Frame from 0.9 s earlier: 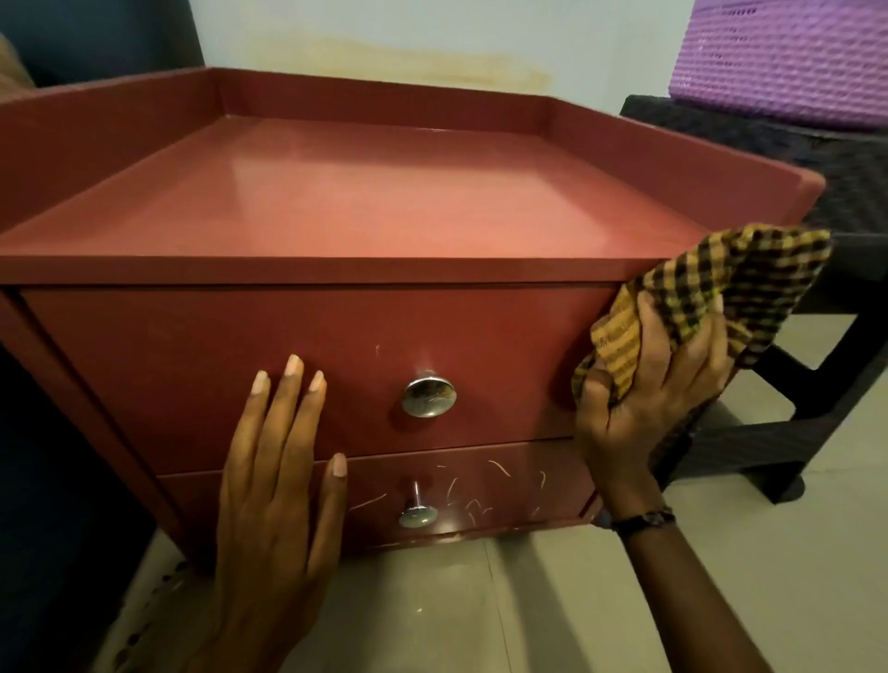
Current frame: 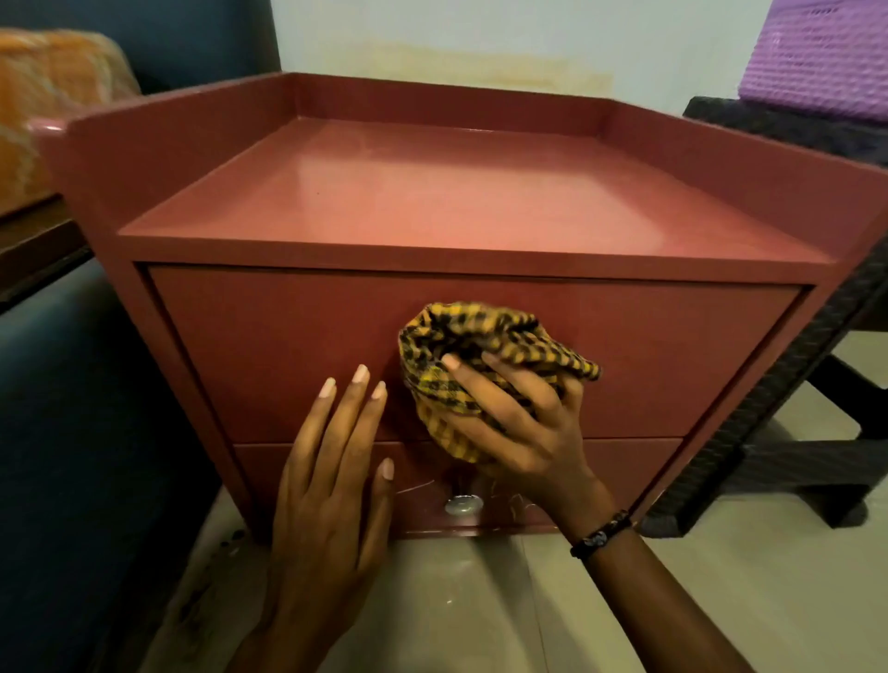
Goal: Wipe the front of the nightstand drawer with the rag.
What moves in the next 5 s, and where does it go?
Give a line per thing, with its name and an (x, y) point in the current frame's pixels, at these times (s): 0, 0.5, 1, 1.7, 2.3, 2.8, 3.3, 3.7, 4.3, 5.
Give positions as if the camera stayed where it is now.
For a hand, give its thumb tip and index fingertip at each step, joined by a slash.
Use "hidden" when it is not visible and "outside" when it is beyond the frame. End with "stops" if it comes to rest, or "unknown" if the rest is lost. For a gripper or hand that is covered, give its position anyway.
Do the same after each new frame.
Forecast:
yellow and black checkered rag: (479, 364) (485, 438) (307, 511) (381, 466) (563, 513) (659, 469) (687, 471) (439, 550) (403, 569) (491, 422)
left hand: (384, 459)/(376, 382) (290, 504)/(265, 443) (246, 548)/(209, 478) (310, 548)/(298, 464) (353, 560)/(375, 478) (388, 552)/(418, 474) (378, 552)/(403, 475) (305, 559)/(315, 484) (294, 548)/(300, 476) (420, 413)/(427, 337)
right hand: (440, 418)/(442, 402) (439, 473)/(446, 475) (349, 561)/(334, 553) (397, 547)/(360, 514) (556, 537)/(539, 528) (619, 500)/(624, 463) (617, 497)/(680, 465) (399, 519)/(461, 512) (412, 553)/(409, 501) (503, 457)/(496, 451)

